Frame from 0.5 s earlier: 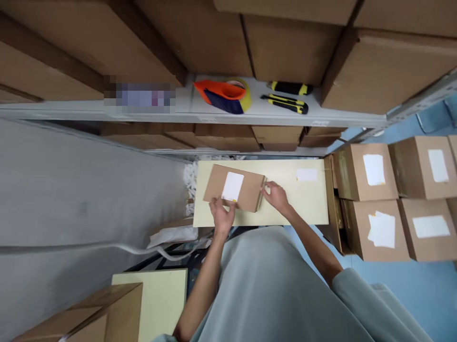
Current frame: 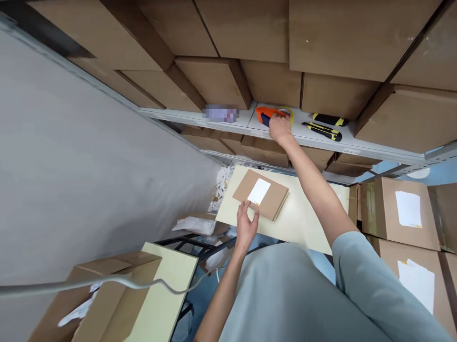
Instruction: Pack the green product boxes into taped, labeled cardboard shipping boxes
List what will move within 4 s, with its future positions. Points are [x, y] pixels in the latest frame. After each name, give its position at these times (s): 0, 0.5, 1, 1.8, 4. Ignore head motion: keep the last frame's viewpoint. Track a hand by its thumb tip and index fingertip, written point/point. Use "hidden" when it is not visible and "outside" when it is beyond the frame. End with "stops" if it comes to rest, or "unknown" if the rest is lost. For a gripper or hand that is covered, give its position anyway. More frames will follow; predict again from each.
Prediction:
small cardboard shipping box: [261, 194] [261, 194] [261, 194] [261, 194] [252, 189]
orange and blue tape dispenser: [273, 117] [256, 213] [256, 294] [290, 258] [308, 220]
left hand: [256, 210]/[251, 200] [247, 243]/[247, 233] [251, 318]/[255, 303] [272, 262]/[271, 256] [277, 198]/[267, 196]
right hand: [265, 120]/[271, 118] [252, 225]/[252, 213] [244, 324]/[250, 290] [296, 272]/[298, 257] [307, 229]/[310, 226]

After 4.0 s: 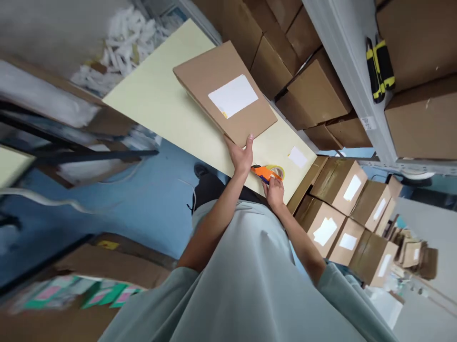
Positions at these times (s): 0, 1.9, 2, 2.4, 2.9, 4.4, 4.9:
small cardboard shipping box: [225, 95] [234, 113] [235, 112] [236, 112] [224, 117] [207, 110] [202, 104]
orange and blue tape dispenser: [267, 174] [228, 160] [229, 160] [281, 170] [243, 155] hidden [274, 151]
left hand: [257, 134]/[237, 123] [262, 126]/[260, 102] [261, 125]/[259, 101] [262, 130]/[262, 103] [241, 156]/[248, 139] [242, 150]/[250, 145] [235, 150]/[250, 151]
right hand: [262, 181]/[266, 181] [233, 166]/[225, 163] [237, 170]/[232, 167] [285, 178]/[286, 174] [255, 166]/[249, 160] unknown

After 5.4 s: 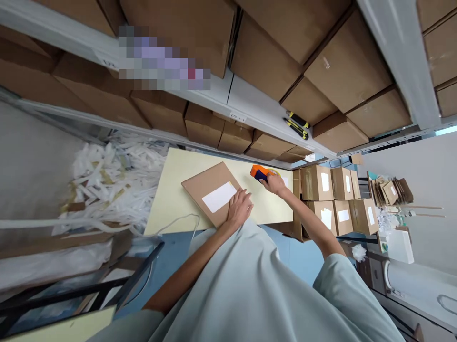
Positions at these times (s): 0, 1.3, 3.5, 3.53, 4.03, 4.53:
small cardboard shipping box: [214, 194] [226, 195] [248, 201] [250, 199] [255, 189] [255, 189]
orange and blue tape dispenser: [261, 175] [251, 109] hidden hidden hidden hidden
left hand: [251, 202]/[252, 193] [248, 201]/[243, 192] [235, 193]/[222, 196] [236, 191]/[223, 194] [257, 183]/[246, 173] [287, 192]/[284, 187]
right hand: [262, 179]/[268, 178] [256, 205]/[253, 202] [266, 196]/[265, 188] [268, 194]/[267, 187] [276, 182]/[275, 180] [275, 185]/[273, 185]

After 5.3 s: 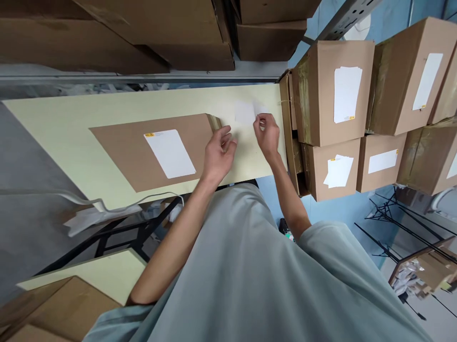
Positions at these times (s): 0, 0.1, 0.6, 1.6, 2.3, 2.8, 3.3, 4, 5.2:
white label with yellow corner mark: [249, 112] [250, 114] [265, 132] [280, 164] [276, 174] [294, 154] [312, 142] [164, 197] outside
white shipping label: [247, 112] [248, 114] [258, 132] [241, 159] [244, 167] [242, 146] [253, 116] [233, 122] [233, 122]
left hand: [238, 139]/[232, 128] [240, 136]/[230, 124] [248, 132]/[244, 122] [252, 148]/[256, 147] [261, 153]/[255, 152] [255, 148]/[250, 133] [263, 106]/[261, 100] [163, 201]/[173, 193] outside/[44, 278]
right hand: [255, 116]/[253, 118] [265, 118]/[263, 121] [282, 135]/[282, 143] [257, 147]/[266, 145] [253, 167]/[269, 163] [296, 149]/[309, 150] [317, 141]/[320, 148] [178, 210]/[193, 191] outside/[106, 233]

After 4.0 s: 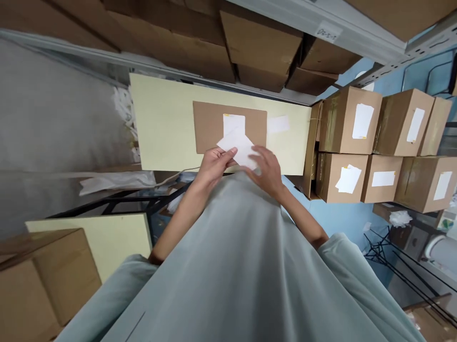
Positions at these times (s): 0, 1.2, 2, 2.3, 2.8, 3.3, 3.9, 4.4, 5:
white label with yellow corner mark: [239, 150] [181, 124] [149, 119] [138, 154] [156, 147] [195, 142] [221, 143] [235, 140] [234, 133]
white label backing paper: hidden hidden hidden hidden [146, 137] outside hidden hidden hidden
left hand: [244, 149]/[239, 153] [165, 170]/[176, 168] [133, 160]/[146, 160] [128, 157]/[139, 159] [123, 134]/[123, 134] [53, 68]/[27, 48] [202, 136]/[202, 138] [228, 148]/[222, 152] [226, 145]/[226, 152]
right hand: [237, 165]/[247, 157] [178, 135]/[215, 154] [148, 130]/[186, 146] [127, 153]/[159, 152] [170, 145]/[183, 150] [196, 145]/[212, 153] [236, 163]/[239, 161] [253, 134]/[250, 135] [240, 115]/[238, 118]

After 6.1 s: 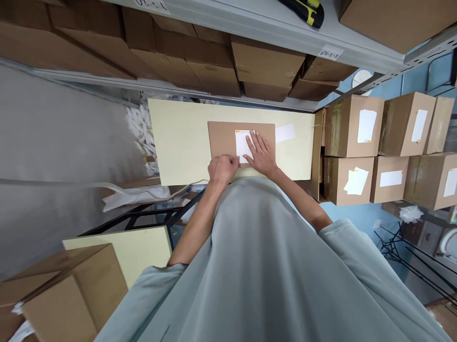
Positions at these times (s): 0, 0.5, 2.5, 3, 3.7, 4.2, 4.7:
small cardboard shipping box: [241, 143] [241, 143] [368, 217] [435, 204] [438, 190] outside hidden
white label with yellow corner mark: [245, 146] [249, 148] [380, 233] [448, 211] [447, 192] outside hidden
left hand: [239, 156]/[237, 163] [247, 153]/[243, 135] [340, 198]/[337, 178] [411, 178]/[402, 163] [402, 164]/[398, 151] [360, 180]/[351, 165] outside
right hand: [239, 156]/[244, 137] [250, 153]/[252, 136] [357, 239]/[347, 221] [404, 223]/[393, 210] [402, 211]/[391, 203] [413, 210]/[418, 200] [184, 339]/[173, 315]

